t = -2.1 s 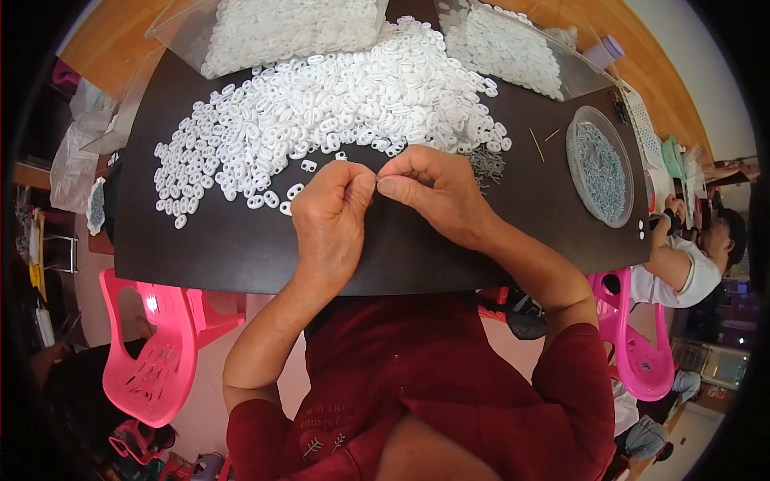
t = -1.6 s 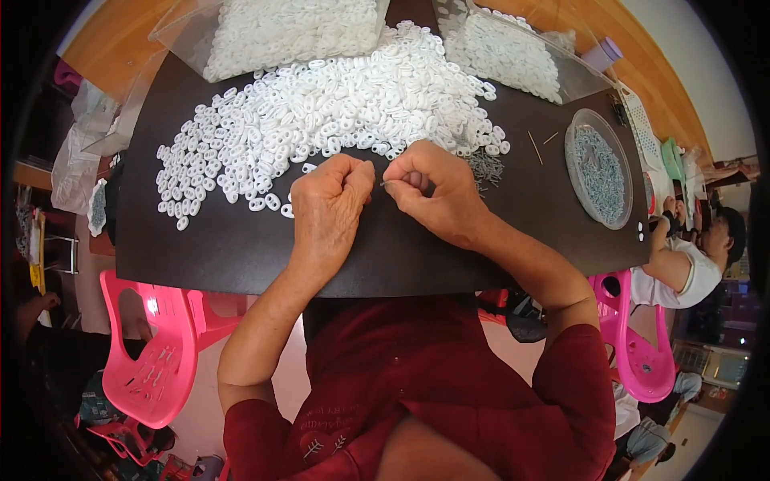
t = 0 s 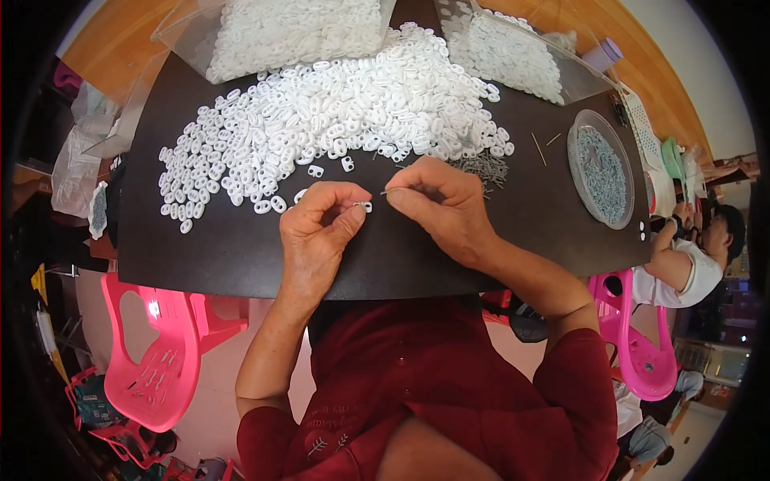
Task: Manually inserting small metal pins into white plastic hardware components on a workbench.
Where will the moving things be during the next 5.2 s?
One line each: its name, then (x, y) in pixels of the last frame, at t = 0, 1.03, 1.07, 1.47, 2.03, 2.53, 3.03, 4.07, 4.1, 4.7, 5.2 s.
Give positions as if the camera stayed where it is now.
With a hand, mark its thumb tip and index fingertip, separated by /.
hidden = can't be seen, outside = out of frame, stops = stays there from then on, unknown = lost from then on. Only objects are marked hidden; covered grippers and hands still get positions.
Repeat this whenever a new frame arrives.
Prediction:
small white two-hole plastic insert: (363, 207) (360, 218) (361, 220) (354, 220) (347, 219) (350, 222) (349, 222) (349, 218) (348, 217) (355, 220) (358, 232)
small grey metal pin: (384, 192) (370, 212) (369, 215) (365, 218) (359, 222) (360, 222) (359, 223) hidden hidden (362, 218) (368, 231)
left hand: (360, 210)/(363, 197) (367, 219)/(362, 207) (366, 220)/(361, 208) (361, 222)/(357, 201) (349, 221)/(349, 205) (354, 224)/(355, 217) (353, 226)/(354, 220) (355, 223)/(356, 214) (353, 222)/(354, 211) (358, 226)/(358, 210) (352, 234)/(356, 220)
right hand: (395, 197)/(395, 195) (381, 216)/(378, 212) (380, 217)/(378, 213) (374, 227)/(374, 224) (373, 225)/(371, 221) (370, 227)/(370, 223) (369, 227)/(370, 223) (367, 217)/(366, 219) (367, 217)/(365, 218) (375, 217)/(373, 213) (392, 159)/(384, 151)

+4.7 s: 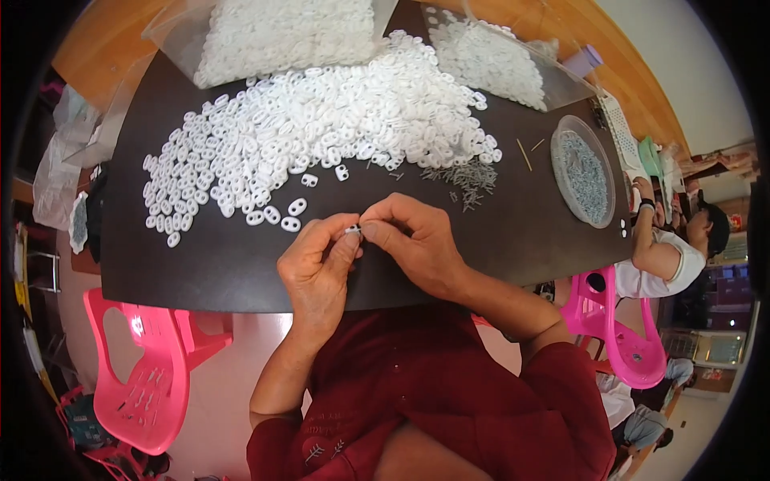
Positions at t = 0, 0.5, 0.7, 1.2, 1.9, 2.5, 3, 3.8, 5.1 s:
small white two-hole plastic insert: (351, 230) (355, 242) (358, 258) (345, 274) (328, 254) (346, 251) (355, 249) (350, 249) (350, 243)
small grey metal pin: (359, 227) (365, 240) (369, 257) (355, 271) (337, 250) (355, 248) (363, 242) (355, 243) hidden
white oval two-hole plastic shell: (297, 207) (297, 207) (297, 207) (298, 209) (368, 241) (385, 233) (373, 227) (362, 234) (353, 235)
left hand: (355, 236)/(354, 219) (350, 244)/(352, 230) (354, 260)/(356, 245) (342, 276)/(345, 260) (326, 255)/(326, 239) (341, 253)/(342, 236) (354, 251)/(350, 236) (350, 252)/(347, 237) (349, 243)/(346, 221)
right hand: (371, 226)/(369, 222) (386, 168)/(379, 160) (347, 180)/(339, 172) (312, 211)/(306, 204) (375, 234)/(364, 217) (390, 234)/(387, 222) (383, 223)/(376, 213) (373, 232)/(365, 220) (365, 240)/(358, 228)

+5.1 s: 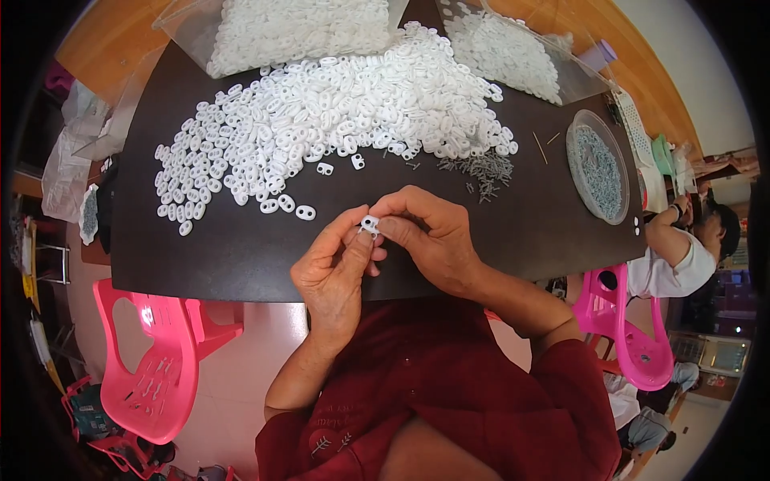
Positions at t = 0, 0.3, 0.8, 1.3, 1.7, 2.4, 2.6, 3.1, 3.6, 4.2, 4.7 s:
small white two-hole plastic insert: (367, 232) (371, 230) (374, 233) (370, 242) (364, 247) (364, 248) (360, 248) (360, 252) (360, 256) (366, 262) hidden
white oval two-hole plastic shell: (371, 224) (371, 219) (373, 223) (371, 232) (365, 237) (363, 241) (359, 240) (359, 243) (360, 249) (367, 257) (372, 245)
left hand: (366, 232)/(363, 209) (362, 227)/(360, 203) (364, 234)/(362, 211) (363, 244)/(358, 217) (360, 249)/(350, 223) (356, 254)/(347, 229) (351, 253)/(343, 230) (350, 255)/(342, 225) (352, 260)/(347, 232) (360, 266)/(356, 239) (355, 258)/(343, 223)
right hand: (383, 229)/(376, 217) (380, 237)/(376, 211) (380, 240)/(379, 212) (374, 249)/(378, 217) (370, 254)/(371, 222) (368, 254)/(371, 226) (364, 256)/(367, 224) (360, 265)/(364, 228) (360, 262)/(369, 236) (366, 264)/(376, 242) (383, 245)/(387, 231)

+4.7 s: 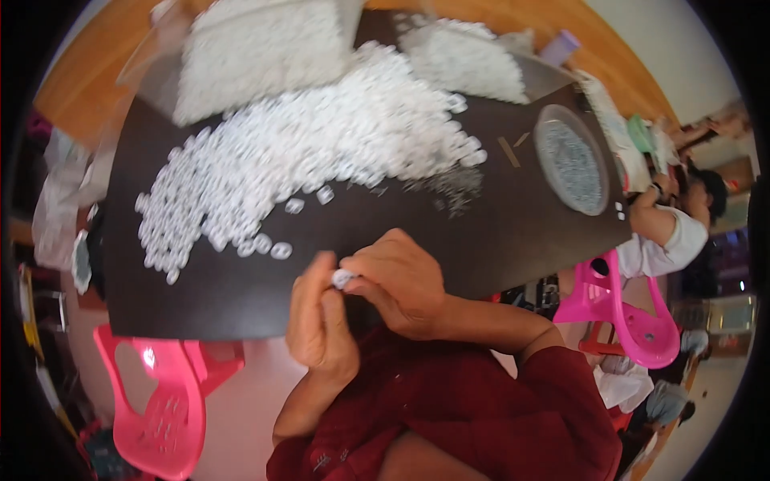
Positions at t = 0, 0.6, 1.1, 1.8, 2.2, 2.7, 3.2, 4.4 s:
small white two-hole plastic insert: (295, 206) (295, 206) (295, 206) (302, 220) (348, 286) (348, 289) (351, 288) (328, 269)
white oval two-hole plastic shell: (282, 250) (282, 250) (290, 249) (301, 248) stops
left hand: (330, 292)/(314, 259) (260, 269)/(256, 257) (293, 258)/(299, 239) (300, 251)/(293, 236) (338, 275)/(340, 265) (349, 286)/(349, 276) (348, 284)/(349, 276) (334, 269)/(336, 258)
right hand: (354, 276)/(355, 263) (526, 15)/(529, 5) (366, 186)/(355, 180) (318, 223)/(316, 216) (360, 280)/(356, 279) (396, 201)/(391, 189) (374, 185)/(361, 185) (351, 263)/(346, 247)

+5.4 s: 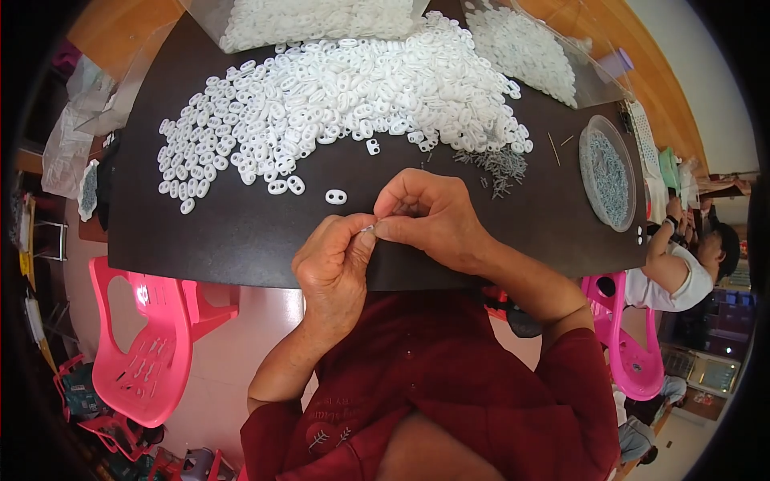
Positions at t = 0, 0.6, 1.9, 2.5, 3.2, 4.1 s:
small white two-hole plastic insert: (367, 228) (363, 222) (289, 227) (355, 227) (359, 232) (353, 225)
left hand: (372, 231)/(371, 222) (366, 225)/(367, 212) (285, 229)/(285, 213) (353, 229)/(352, 206) (364, 235)/(358, 205) (355, 227)/(337, 191)
right hand: (380, 225)/(383, 215) (381, 217)/(383, 215) (336, 241)/(333, 237) (382, 220)/(380, 210) (375, 233)/(371, 218) (374, 226)/(369, 215)

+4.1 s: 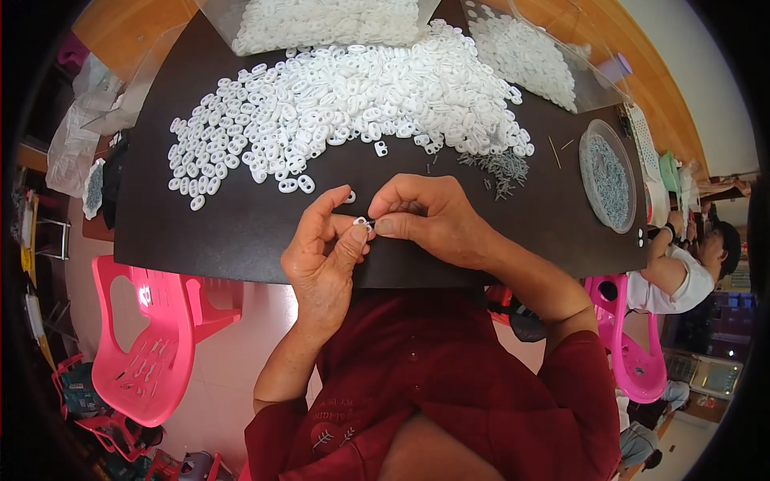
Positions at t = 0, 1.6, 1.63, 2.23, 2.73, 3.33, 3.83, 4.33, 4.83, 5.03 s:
small white two-hole plastic insert: (361, 224) (328, 215) (328, 214) (344, 209) (359, 212) (360, 215) (368, 221) (364, 220) stops
small grey metal pin: (371, 224) (335, 209) (335, 208) (351, 202) (364, 206) (364, 207) (373, 215) (368, 212) stops
white oval two-hole plastic shell: (349, 196) (357, 194) (357, 193) (369, 205) (377, 196) (386, 210) (382, 198) (374, 200) (368, 203) (367, 204)
left hand: (363, 225)/(346, 190) (325, 215)/(324, 203) (326, 215)/(324, 202) (343, 209)/(341, 195) (355, 211)/(355, 201) (354, 214)/(354, 200) (366, 222)/(356, 197) (363, 221)/(353, 196) stops
right hand: (382, 224)/(377, 214) (368, 195)/(366, 191) (368, 195)/(367, 192) (378, 204)/(364, 191) (382, 198)/(379, 187) (395, 210)/(392, 199) (393, 195)/(387, 187) (386, 198)/(381, 191) (380, 203)/(376, 193) (380, 207)/(375, 196)

